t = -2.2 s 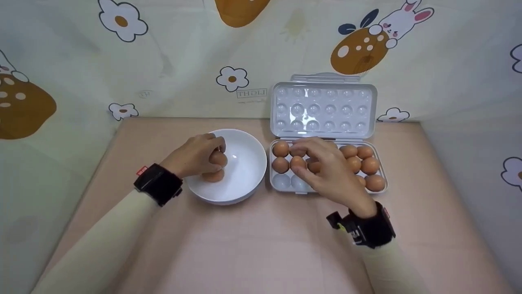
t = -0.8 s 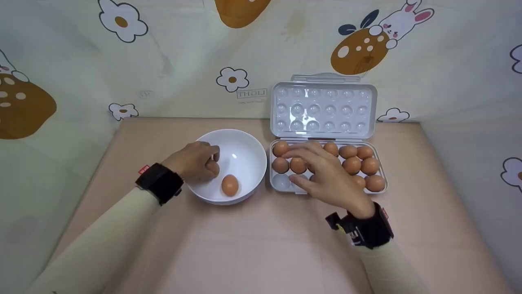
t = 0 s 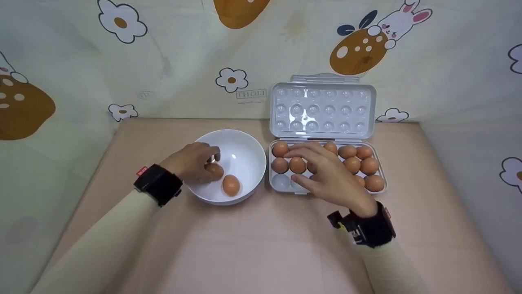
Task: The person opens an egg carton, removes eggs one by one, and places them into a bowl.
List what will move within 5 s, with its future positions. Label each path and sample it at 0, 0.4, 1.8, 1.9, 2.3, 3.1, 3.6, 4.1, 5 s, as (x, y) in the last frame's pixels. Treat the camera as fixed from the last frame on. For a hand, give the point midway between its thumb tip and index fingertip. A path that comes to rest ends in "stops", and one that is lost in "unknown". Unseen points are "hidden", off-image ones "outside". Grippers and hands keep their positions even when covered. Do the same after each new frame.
brown egg: (314, 179) hidden (314, 182) (314, 182) (314, 181) (306, 167) (294, 161) (283, 166) (273, 160)
left hand: (213, 171) (220, 164) (263, 169) (264, 169) (266, 171) (268, 166) (276, 163) (283, 166) (271, 162)
right hand: (285, 169) (294, 171) (310, 181) (310, 182) (313, 184) (300, 170) (291, 160) (283, 164) (289, 161)

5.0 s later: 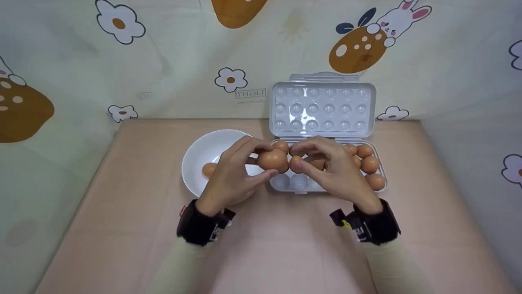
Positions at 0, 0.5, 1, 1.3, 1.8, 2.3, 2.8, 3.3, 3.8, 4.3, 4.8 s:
brown egg: (272, 160) (245, 147) (224, 141) (216, 145) (205, 153) (204, 158) (207, 163) (207, 167) stops
left hand: (271, 161) (244, 150) (223, 145) (216, 149) (204, 158) (202, 162) (205, 166) (205, 167) (208, 170) (215, 164) (251, 165)
right hand: (289, 160) (291, 162) (295, 163) (295, 163) (296, 163) (295, 165) (295, 165) (295, 165) (295, 165) (302, 166) (319, 176)

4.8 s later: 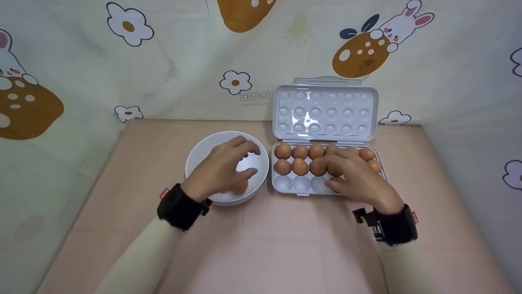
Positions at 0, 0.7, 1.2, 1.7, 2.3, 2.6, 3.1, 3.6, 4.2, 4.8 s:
brown egg: (336, 183) (337, 184) (336, 183) (335, 184) (335, 182) (330, 172) (310, 169) (303, 170) (298, 171) (285, 164)
left hand: (254, 166) (286, 172) (290, 177) (291, 179) (290, 175) (290, 173) (292, 171) (295, 173) (297, 173) (284, 165)
right hand: (321, 179) (327, 180) (329, 183) (332, 183) (334, 183) (323, 175) (308, 169) (300, 170) (297, 171) (305, 164)

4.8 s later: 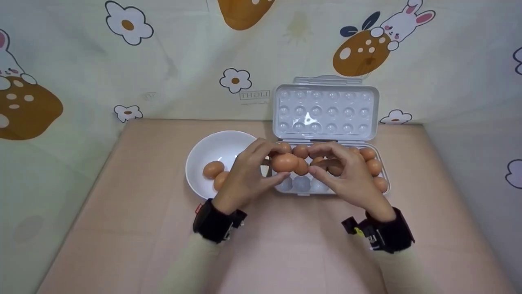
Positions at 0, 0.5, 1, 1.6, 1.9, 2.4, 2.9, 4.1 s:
brown egg: (285, 163) (258, 148) (240, 144) (230, 155) (229, 159) (228, 163) stops
left hand: (284, 164) (255, 152) (240, 149) (228, 157) (228, 161) (228, 165) (225, 166) (234, 159)
right hand: (305, 163) (312, 158) (312, 159) (310, 159) (310, 160) (310, 162) (310, 163) (317, 161)

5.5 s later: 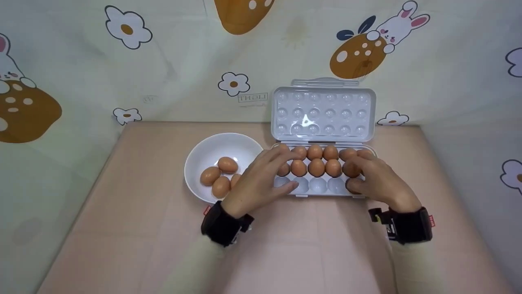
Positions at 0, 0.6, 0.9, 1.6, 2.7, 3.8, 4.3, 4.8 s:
brown egg: (354, 185) (353, 185) (352, 185) (346, 171) (302, 170) (273, 156) (240, 145) (223, 149)
left hand: (295, 172) (298, 177) (298, 178) (295, 172) (299, 171) (273, 160) (241, 149) (224, 154)
right hand: (346, 181) (348, 184) (351, 185) (338, 174) (302, 173) (308, 166) stops

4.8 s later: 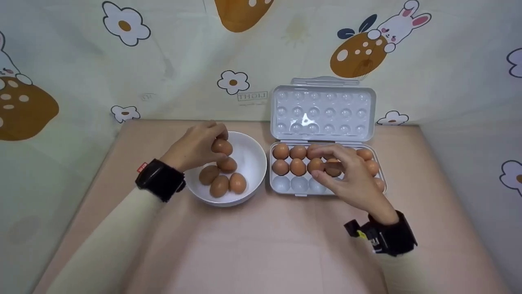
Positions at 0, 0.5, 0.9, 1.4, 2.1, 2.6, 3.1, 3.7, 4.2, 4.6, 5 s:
brown egg: (222, 148) (215, 155) (214, 159) (215, 165) stops
left hand: (223, 153) (214, 158) (214, 162) (214, 166) (213, 169) (218, 167) (247, 159) (275, 170) (293, 186) (297, 190) (297, 190)
right hand: (307, 167) (307, 168) (307, 168) (307, 169) (307, 170) (310, 167) (335, 165) (350, 177) (361, 182) (367, 184) (366, 184)

